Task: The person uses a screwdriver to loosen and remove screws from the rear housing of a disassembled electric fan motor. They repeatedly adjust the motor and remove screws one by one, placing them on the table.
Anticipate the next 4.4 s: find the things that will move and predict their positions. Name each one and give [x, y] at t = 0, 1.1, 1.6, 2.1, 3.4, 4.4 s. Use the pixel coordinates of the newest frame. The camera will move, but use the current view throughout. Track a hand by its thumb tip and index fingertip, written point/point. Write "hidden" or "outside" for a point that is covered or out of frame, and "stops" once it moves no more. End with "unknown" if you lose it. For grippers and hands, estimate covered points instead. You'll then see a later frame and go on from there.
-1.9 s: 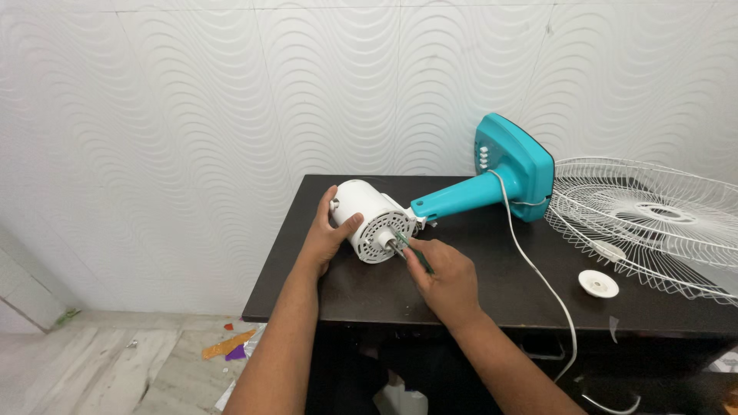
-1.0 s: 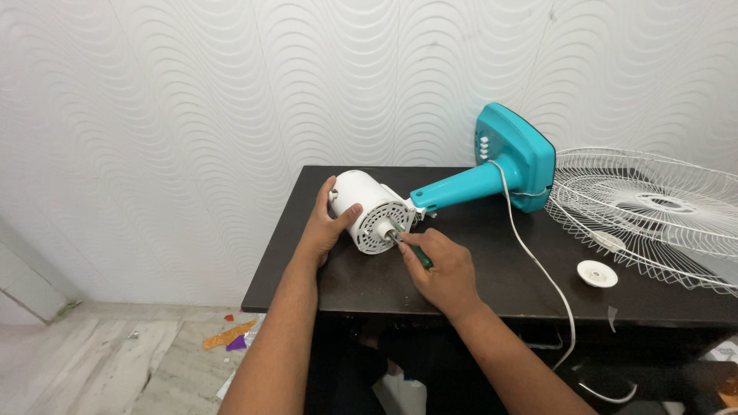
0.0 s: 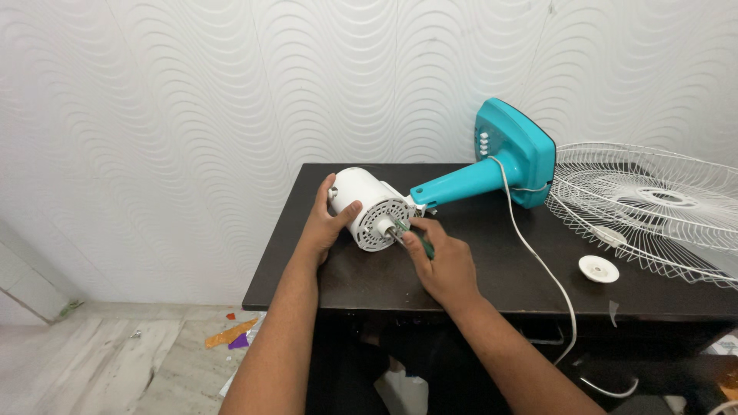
right hand: [407, 238]/[413, 227] [413, 230]/[419, 232] [409, 241]/[405, 231] [407, 233]/[408, 231] [388, 216]/[391, 206] [387, 216]/[390, 213]

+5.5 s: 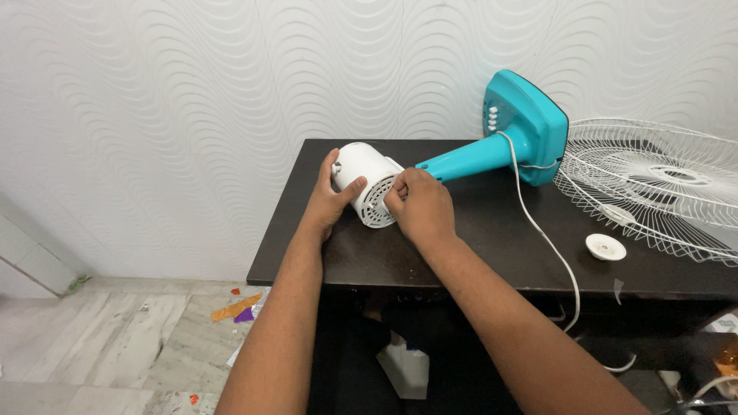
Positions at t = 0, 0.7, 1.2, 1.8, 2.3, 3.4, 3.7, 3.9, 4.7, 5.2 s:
green-handled screwdriver: hidden [438, 209] [444, 191] [421, 209] [422, 213] [421, 214] [420, 213] [420, 212] [418, 213] [414, 210]
left hand: [366, 179]/[335, 152] [364, 176]/[336, 151] [383, 192]/[358, 155] [383, 191]/[352, 154] [382, 192]/[351, 155] [375, 186]/[349, 157] stops
right hand: [391, 192]/[401, 194] [429, 214]/[443, 206] [443, 198]/[452, 199] [412, 206]/[417, 200] [415, 205]/[417, 203] [409, 208]/[413, 202] [408, 209]/[412, 204] [408, 206]/[413, 203] [407, 212]/[409, 201] [407, 214]/[409, 202]

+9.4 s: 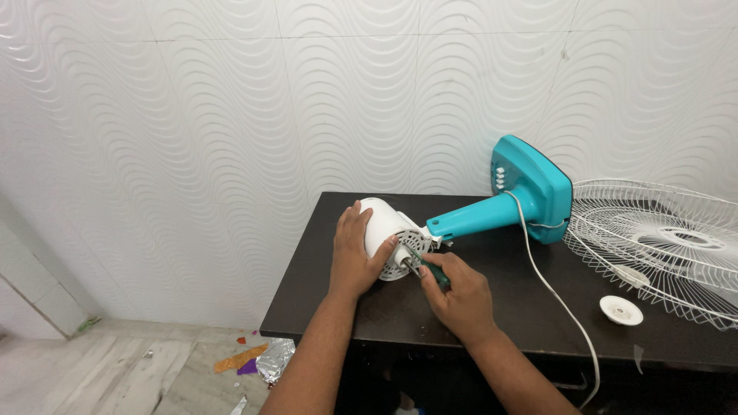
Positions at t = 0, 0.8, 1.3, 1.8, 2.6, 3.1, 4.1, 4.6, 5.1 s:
green-handled screwdriver: [430, 267] [442, 259] [442, 226] [433, 215] [415, 205] [442, 218] [450, 250] stops
right hand: [422, 269]/[424, 257] [429, 260]/[437, 250] [433, 230]/[440, 217] [425, 222]/[441, 196] [411, 210]/[416, 173] [441, 215]/[456, 198] [452, 246]/[464, 245] [453, 248]/[466, 248] [447, 246]/[456, 244]

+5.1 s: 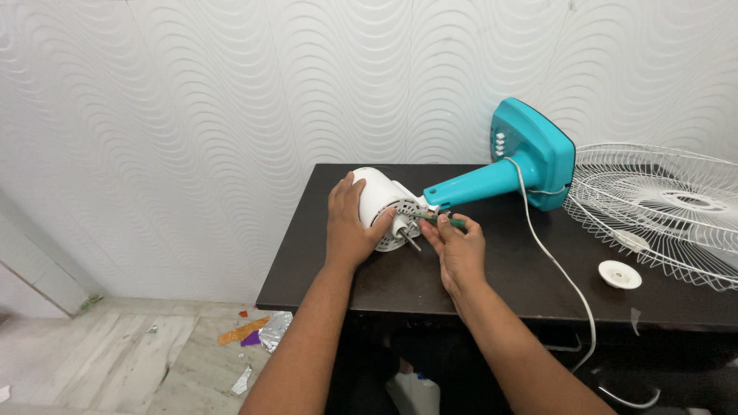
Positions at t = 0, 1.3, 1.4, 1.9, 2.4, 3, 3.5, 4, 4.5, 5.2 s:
green-handled screwdriver: [444, 220] [413, 184] [414, 182] [406, 175] [432, 179] [428, 207] [422, 208] [416, 212] [431, 217] [423, 210]
left hand: [391, 212]/[360, 181] [393, 207]/[363, 182] [391, 207]/[362, 182] [391, 207]/[361, 183] [390, 209]/[360, 183] [378, 199]/[353, 188] [380, 202]/[342, 182] [393, 217]/[346, 176] stops
right hand: [443, 216]/[452, 214] [413, 186]/[416, 155] [411, 182]/[416, 150] [401, 177]/[403, 138] [426, 181]/[436, 154] [401, 215]/[412, 208] [407, 216]/[416, 212] [408, 216]/[418, 203] [407, 221]/[419, 210] [410, 213]/[420, 212]

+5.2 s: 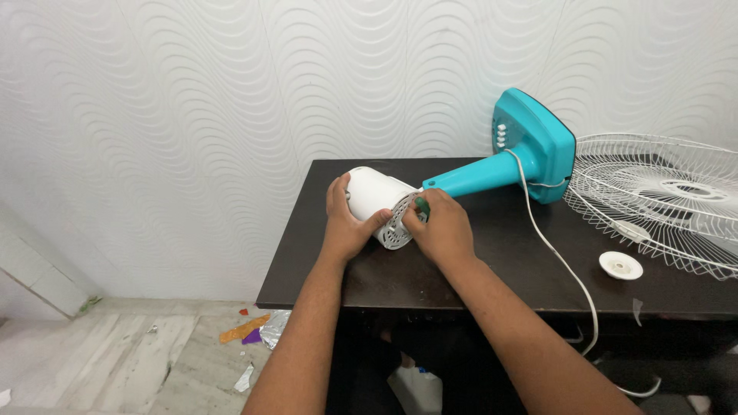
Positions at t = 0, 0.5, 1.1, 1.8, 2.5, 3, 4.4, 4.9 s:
left hand: [392, 212]/[345, 175] [396, 216]/[346, 172] [392, 214]/[343, 178] [394, 225]/[347, 173] stops
right hand: [408, 210]/[419, 208] [406, 210]/[418, 202] [407, 212]/[415, 199] [409, 211]/[418, 205] [412, 215]/[414, 207] [414, 210]/[415, 206] [407, 212]/[423, 193] [406, 213]/[416, 184]

